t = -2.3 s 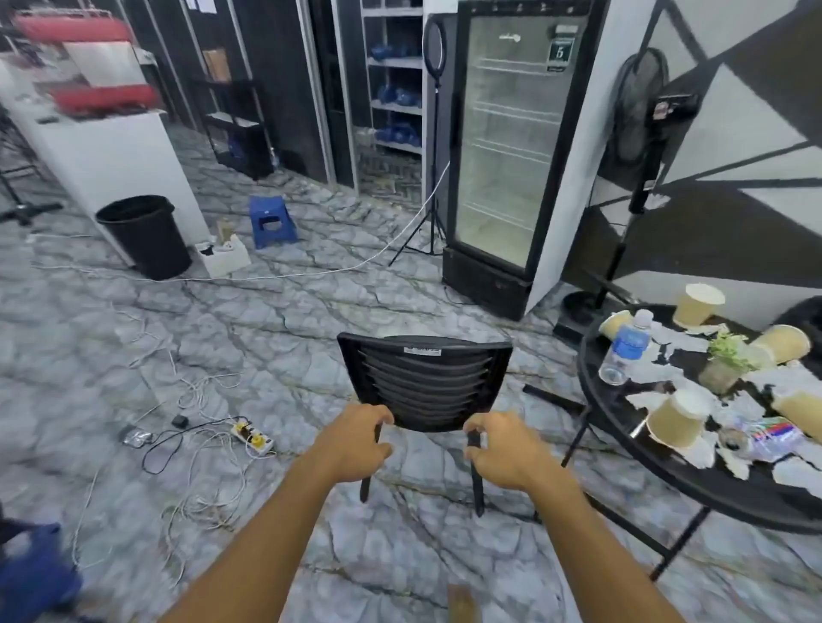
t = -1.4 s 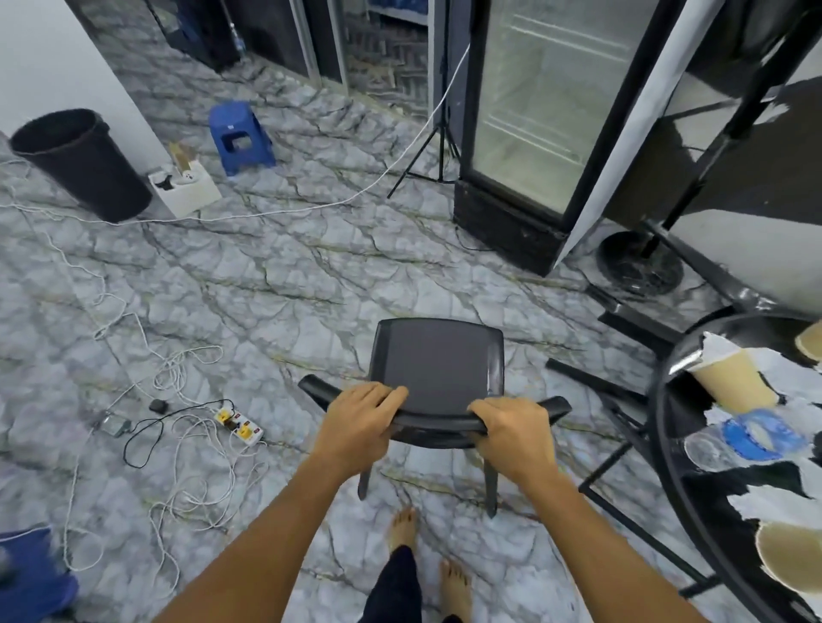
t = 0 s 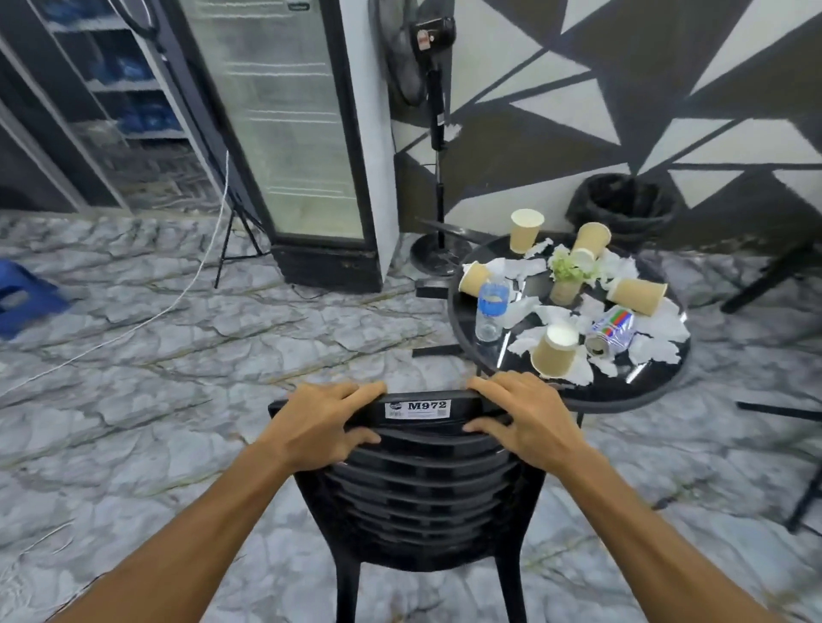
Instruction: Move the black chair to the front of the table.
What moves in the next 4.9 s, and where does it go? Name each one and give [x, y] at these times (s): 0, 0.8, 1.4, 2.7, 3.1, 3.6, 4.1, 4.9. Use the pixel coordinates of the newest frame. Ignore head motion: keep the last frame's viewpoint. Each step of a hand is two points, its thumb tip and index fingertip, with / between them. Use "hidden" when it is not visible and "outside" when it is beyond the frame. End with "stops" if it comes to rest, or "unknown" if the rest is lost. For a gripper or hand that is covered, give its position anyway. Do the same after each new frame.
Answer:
black plastic chair: [421, 488] [617, 562] [622, 499] [586, 535] [591, 560] [579, 540] [575, 535] [570, 533]
left hand: [381, 435]/[383, 383] [637, 512]/[660, 465] [669, 430]/[679, 383] outside/[657, 614] outside outside outside outside
right hand: [464, 422]/[469, 383] [767, 543]/[784, 504] [774, 445]/[792, 403] outside outside outside outside outside

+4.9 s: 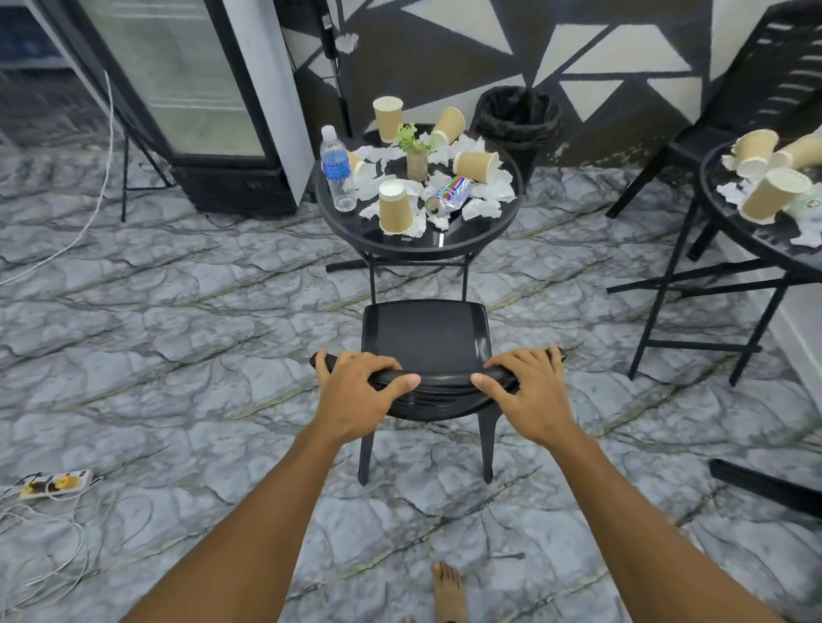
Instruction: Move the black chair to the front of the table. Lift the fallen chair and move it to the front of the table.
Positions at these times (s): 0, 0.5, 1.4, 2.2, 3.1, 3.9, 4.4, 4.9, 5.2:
black plastic chair: [428, 372] [427, 364] [397, 360] stops
left hand: [415, 371]/[402, 376] [411, 344]/[401, 355] [570, 403]/[562, 373] [722, 375]/[705, 355] [653, 191]/[641, 191] [581, 103]/[572, 106] [536, 73]/[528, 78] [488, 78]/[481, 85] [477, 106]/[472, 111]
right hand: [476, 374]/[485, 371] [469, 361]/[483, 347] [605, 410]/[607, 388] [774, 393]/[766, 380] [703, 193]/[696, 196] [614, 98]/[611, 103] [551, 71]/[546, 77] [506, 75]/[503, 80] [491, 104]/[488, 106]

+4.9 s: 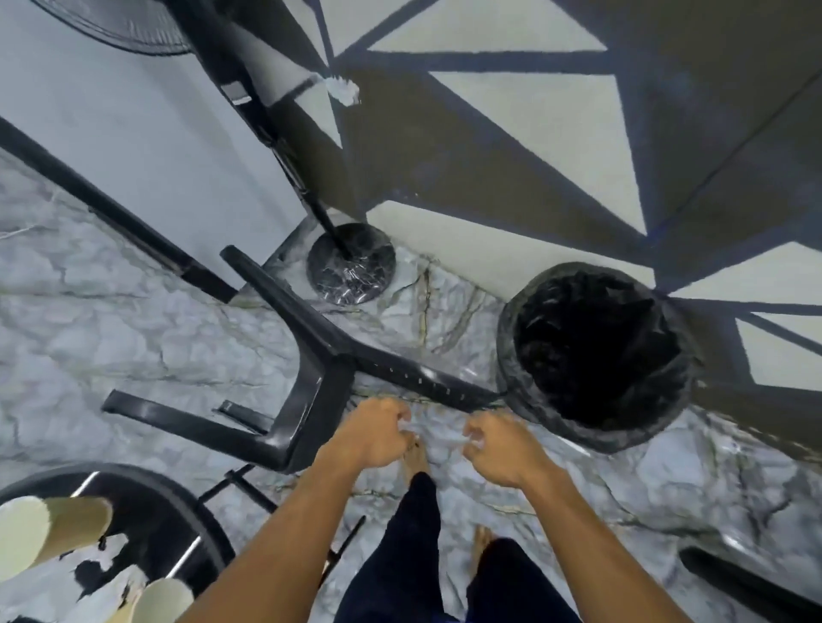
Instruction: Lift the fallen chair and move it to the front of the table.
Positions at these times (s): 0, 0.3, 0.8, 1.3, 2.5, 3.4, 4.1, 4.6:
black plastic chair: [324, 379] [324, 379] [345, 375] [290, 341] [154, 326] [151, 295] [245, 330] [220, 338]
left hand: [412, 434]/[409, 418] [443, 382]/[441, 372] [443, 385]/[449, 376] [356, 315]/[375, 311] [12, 233]/[4, 201] [14, 223]/outside [120, 273]/[53, 312] [105, 320]/[73, 368]
right hand: [464, 446]/[464, 435] [472, 395]/[470, 388] [475, 400]/[472, 379] [430, 335]/[414, 302] [83, 231]/[0, 197] [32, 191]/[8, 162] [101, 244]/[54, 238] [64, 269]/[12, 263]

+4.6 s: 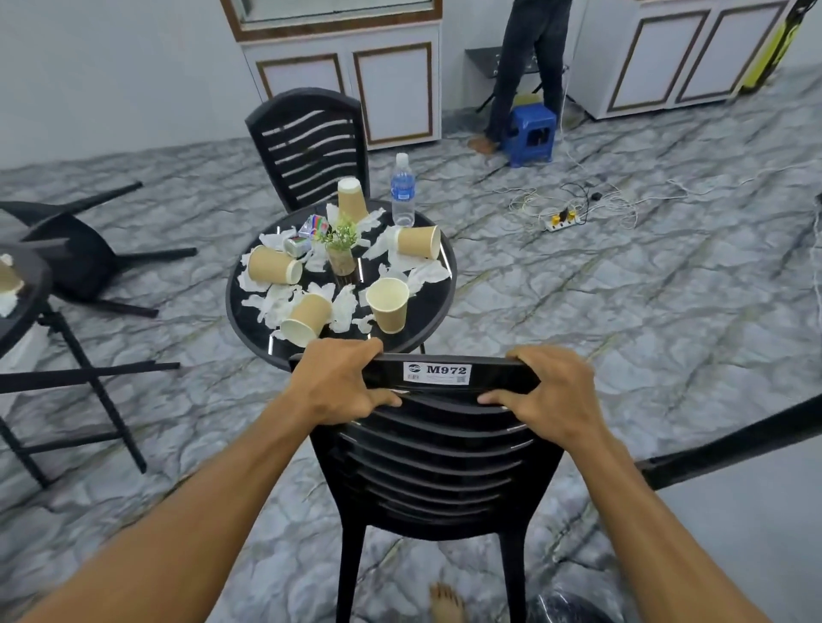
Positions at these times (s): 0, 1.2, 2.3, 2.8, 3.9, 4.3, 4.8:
black plastic chair: [437, 460] [380, 409] [371, 492] [390, 558] [382, 585] [398, 565] [406, 533]
left hand: [401, 400]/[362, 368] [333, 373]/[299, 348] [346, 499]/[331, 482] [356, 608]/[343, 602] [336, 610]/[304, 607] [405, 617]/[369, 593] [356, 551]/[340, 539]
right hand: [480, 395]/[510, 366] [403, 350]/[416, 318] [440, 477]/[444, 439] [474, 561]/[469, 556] [406, 591]/[437, 566] [468, 571]/[487, 544] [467, 517]/[474, 496]

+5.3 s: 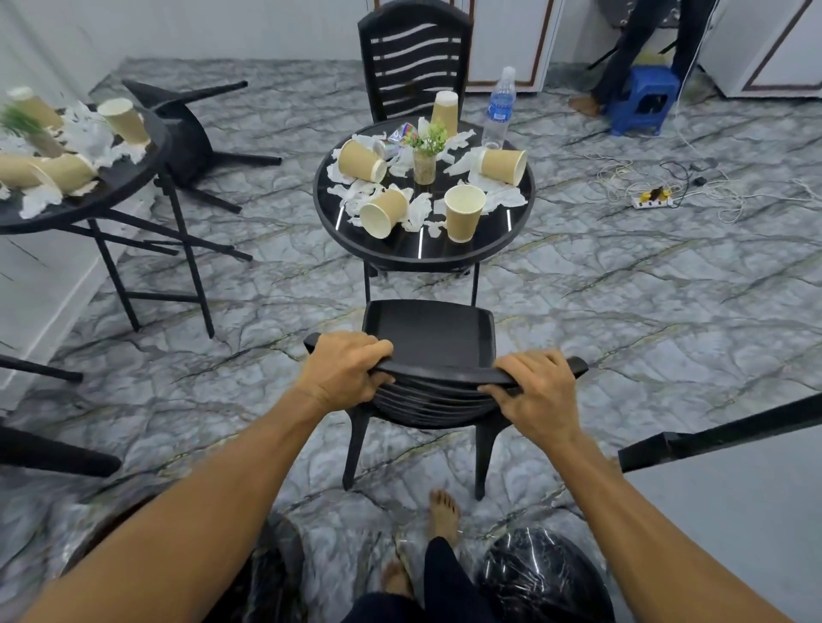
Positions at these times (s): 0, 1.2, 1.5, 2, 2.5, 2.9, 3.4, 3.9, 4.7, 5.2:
black plastic chair: [429, 375] [435, 380] [435, 378] [434, 380] [429, 379] [410, 360] [409, 360] [418, 365] [429, 382] [429, 383]
left hand: [390, 374]/[378, 359] [412, 402]/[399, 393] [410, 411]/[397, 400] [439, 423]/[399, 415] [364, 402]/[366, 386] [348, 354]/[344, 336] [334, 370]/[332, 361] [349, 345]/[340, 330] [371, 406]/[368, 403] [411, 418]/[377, 419]
right hand: [481, 379]/[503, 371] [510, 402]/[522, 390] [491, 424]/[517, 393] [490, 413]/[513, 411] [497, 406]/[511, 392] [470, 367]/[486, 352] [461, 368]/[461, 357] [472, 353]/[479, 334] [513, 406]/[518, 402] [479, 418]/[507, 422]

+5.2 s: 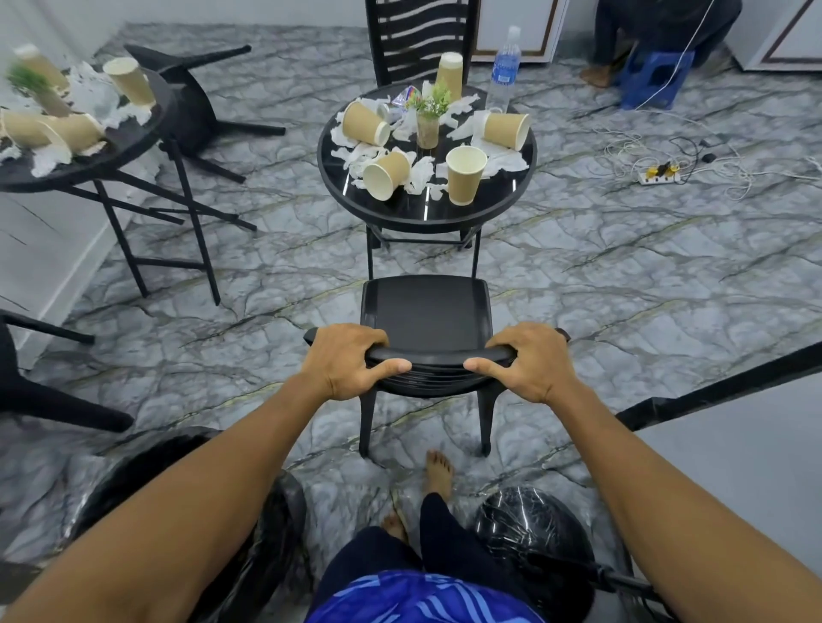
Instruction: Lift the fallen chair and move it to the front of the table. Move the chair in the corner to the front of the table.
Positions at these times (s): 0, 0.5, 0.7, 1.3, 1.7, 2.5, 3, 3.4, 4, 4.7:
left hand: [405, 353]/[375, 359] [404, 351]/[384, 360] [377, 314]/[368, 327] [351, 273]/[343, 259] [331, 235]/[324, 225] [232, 175]/[235, 173] [221, 106]/[223, 105] [227, 60]/[227, 63] [243, 8]/[243, 12] outside
right hand: [468, 354]/[496, 364] [465, 353]/[478, 360] [447, 316]/[457, 336] [393, 273]/[403, 271] [364, 234]/[373, 235] [261, 173]/[273, 178] [251, 107]/[260, 112] [250, 55]/[259, 61] outside/[267, 7] outside

